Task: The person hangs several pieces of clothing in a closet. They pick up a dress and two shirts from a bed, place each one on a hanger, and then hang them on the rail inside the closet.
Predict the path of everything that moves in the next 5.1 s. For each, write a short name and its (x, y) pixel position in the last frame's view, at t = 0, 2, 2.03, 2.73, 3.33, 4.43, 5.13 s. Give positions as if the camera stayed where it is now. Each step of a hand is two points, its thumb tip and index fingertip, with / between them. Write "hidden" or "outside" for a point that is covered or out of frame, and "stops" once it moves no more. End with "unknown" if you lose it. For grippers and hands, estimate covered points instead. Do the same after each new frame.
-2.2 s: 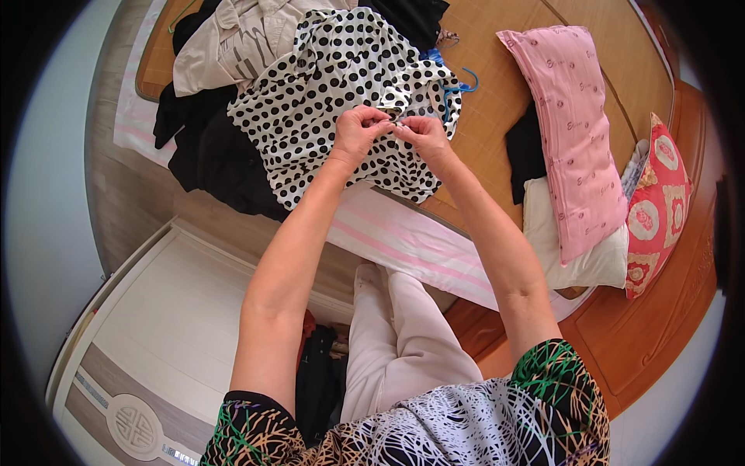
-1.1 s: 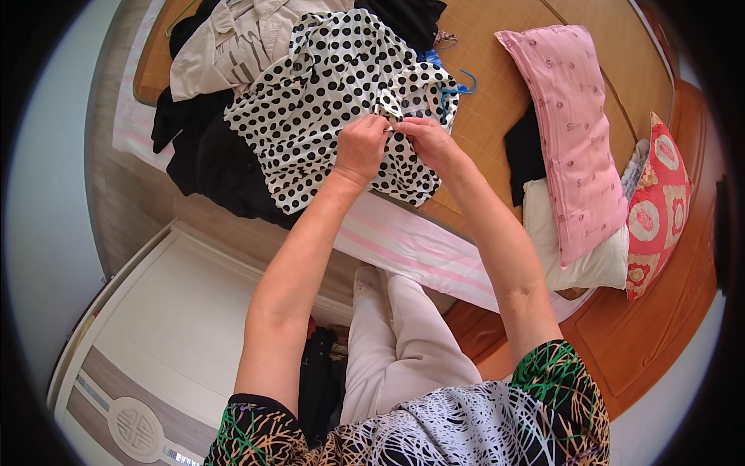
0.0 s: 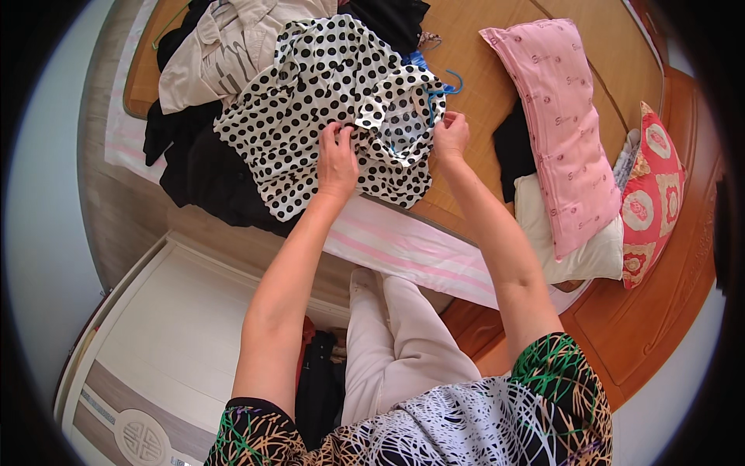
polka-dot dress on blue hanger: (305, 120) (108, 373) (101, 382) (120, 415) (142, 431) outside outside

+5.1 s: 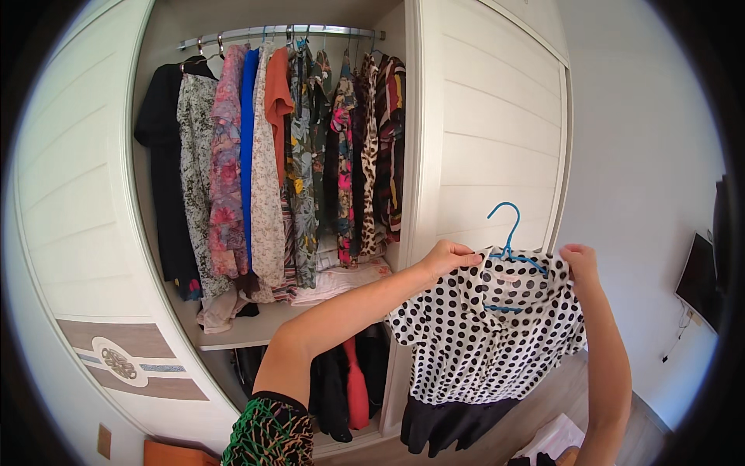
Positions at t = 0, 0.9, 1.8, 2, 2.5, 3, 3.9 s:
polka-dot dress on blue hanger: (483, 349) (440, 338) (476, 311) (462, 283) (437, 239) (395, 163) (391, 191)
dark green floral garment: (324, 134) (324, 134) (324, 134) (347, 100) (350, 118) (345, 107) (344, 149)
left hand: (480, 257)/(480, 261) (399, 207)/(401, 212) (376, 153)/(385, 133) (346, 145)/(370, 120) (317, 149)/(323, 119) (316, 155)/(324, 124) (356, 189)/(345, 162)
right hand: (563, 247)/(560, 246) (520, 284)/(491, 267) (577, 179)/(545, 147) (556, 177)/(527, 139) (489, 89)/(491, 84) (431, 23)/(432, 23) (407, 26)/(409, 31)

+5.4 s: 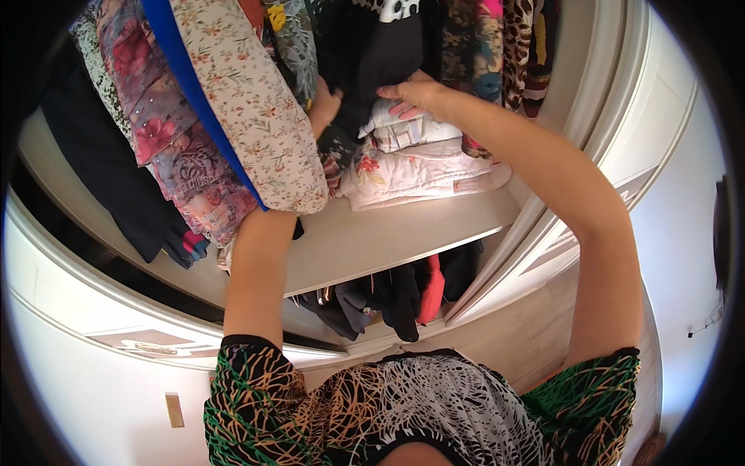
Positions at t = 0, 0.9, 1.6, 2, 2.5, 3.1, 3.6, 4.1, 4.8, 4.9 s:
polka-dot dress on blue hanger: (378, 47) (416, 51) stops
beige collared shirt on hanger: hidden hidden hidden (551, 459) (551, 459) (564, 460) (565, 459) (549, 460) (559, 463) (568, 464)
dark green floral garment: (329, 47) (433, 55) stops
left hand: (347, 142)/(329, 118) (346, 253)/(348, 234) (325, 216)/(308, 185) (413, 293)/(423, 289) (466, 346)/(473, 348) (463, 392)/(470, 394) (484, 415)/(492, 416) (479, 436)/(496, 436) (484, 425)/(498, 425) (493, 424)/(508, 423)
right hand: (374, 94)/(388, 96) (333, 161)/(298, 148) (442, 252)/(431, 236) (449, 378)/(452, 368) (453, 452)/(453, 450) outside (485, 462)/(477, 465) outside outside outside

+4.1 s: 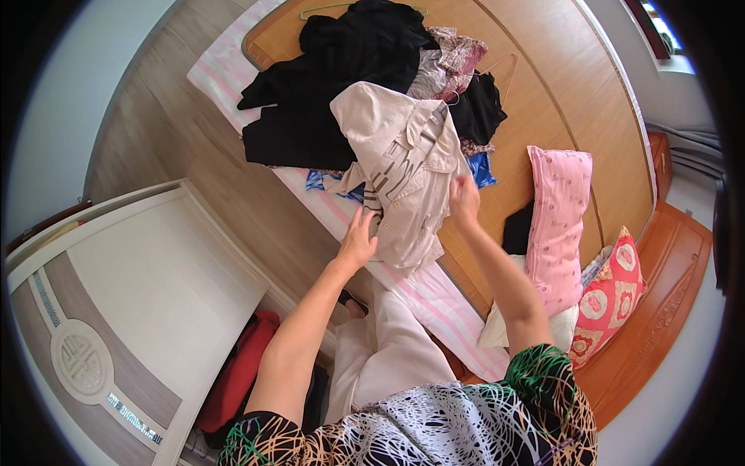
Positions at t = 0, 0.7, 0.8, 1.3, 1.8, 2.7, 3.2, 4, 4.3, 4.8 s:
beige collared shirt on hanger: (402, 169) (407, 181) (411, 196) (506, 254) (167, 79) (65, 230) (64, 233) (82, 249) (89, 253) (134, 228)
left hand: (375, 239)/(371, 211) (358, 241)/(354, 217) (352, 234)/(347, 210) (285, 72)/(173, 8) unknown
right hand: (450, 183)/(457, 180) (448, 156)/(454, 161) (454, 151)/(462, 158) (625, 19)/(599, 24) unknown

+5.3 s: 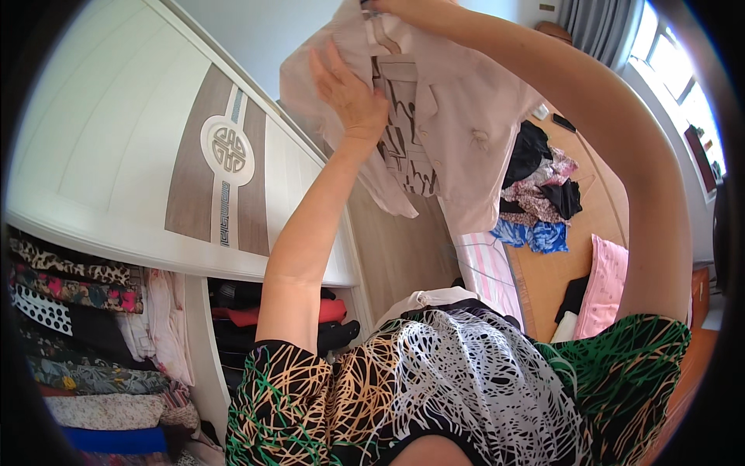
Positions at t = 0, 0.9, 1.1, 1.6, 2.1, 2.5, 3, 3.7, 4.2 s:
beige collared shirt on hanger: (407, 116) (425, 95) (429, 102) (439, 156) (470, 160) (484, 246) (475, 249) stops
left hand: (375, 79)/(329, 44) (402, 105)/(377, 90) (410, 98)/(391, 94) (414, 156)/(408, 156) (449, 162)/(447, 159) (480, 261)/(485, 252) (484, 253)/(491, 244) (495, 254)/(496, 252) (493, 260)/(494, 262)
right hand: (371, 7)/(403, 6) outside (416, 12)/(441, 4) (410, 75)/(423, 81) (532, 126)/(523, 126) (552, 284)/(548, 284) (518, 288)/(521, 285) (484, 277)/(486, 274) (486, 271)/(483, 274)

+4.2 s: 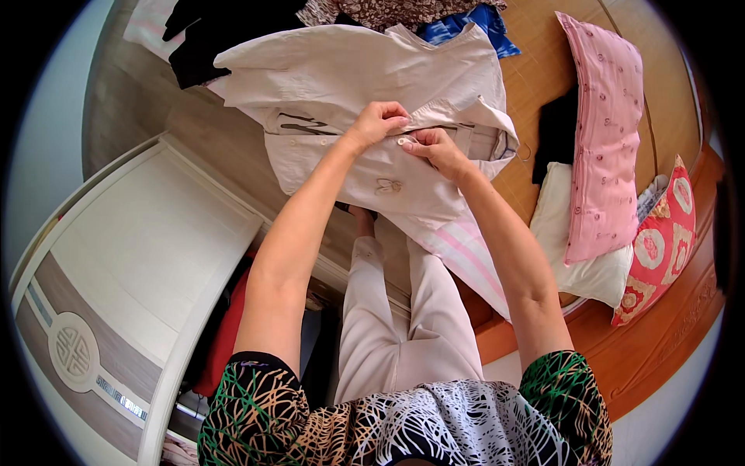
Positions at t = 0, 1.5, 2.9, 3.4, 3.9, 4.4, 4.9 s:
beige collared shirt on hanger: (372, 119) (376, 121) (377, 116) (374, 121) (373, 121) (376, 119) (391, 93)
left hand: (407, 121)/(409, 122) (402, 135)/(402, 132) (406, 138)/(408, 134) (399, 140)/(400, 135) (398, 134)/(399, 128) (403, 134)/(404, 128) (432, 131)/(425, 109)
right hand: (402, 146)/(400, 148) (407, 140)/(404, 133) (417, 129)/(411, 134) (410, 131)/(404, 133) (411, 136)/(407, 135) (424, 127)/(424, 129) (497, 127)/(493, 133)

